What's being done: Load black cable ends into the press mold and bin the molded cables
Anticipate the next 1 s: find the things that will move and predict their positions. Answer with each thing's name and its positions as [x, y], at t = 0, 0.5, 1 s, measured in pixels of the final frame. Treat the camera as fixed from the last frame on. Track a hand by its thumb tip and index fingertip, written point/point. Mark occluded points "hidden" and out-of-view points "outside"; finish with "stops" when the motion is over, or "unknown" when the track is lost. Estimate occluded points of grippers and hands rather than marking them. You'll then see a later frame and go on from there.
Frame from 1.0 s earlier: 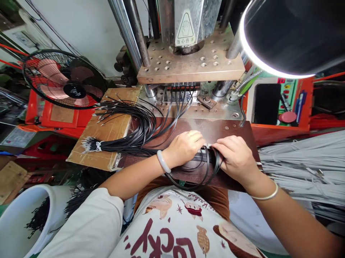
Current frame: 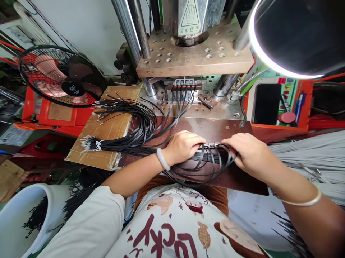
left hand: [198, 143]/[205, 144] [201, 147]/[202, 149] [186, 133]/[189, 130]
right hand: [230, 148]/[224, 148] [240, 145]/[231, 138] [230, 146]/[227, 148]

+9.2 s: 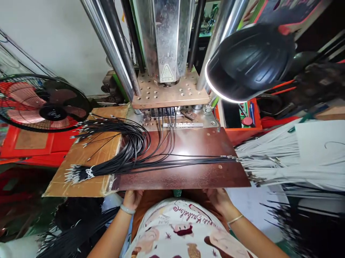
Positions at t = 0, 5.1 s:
left hand: [136, 176]/[136, 173] [183, 171]/[184, 160]

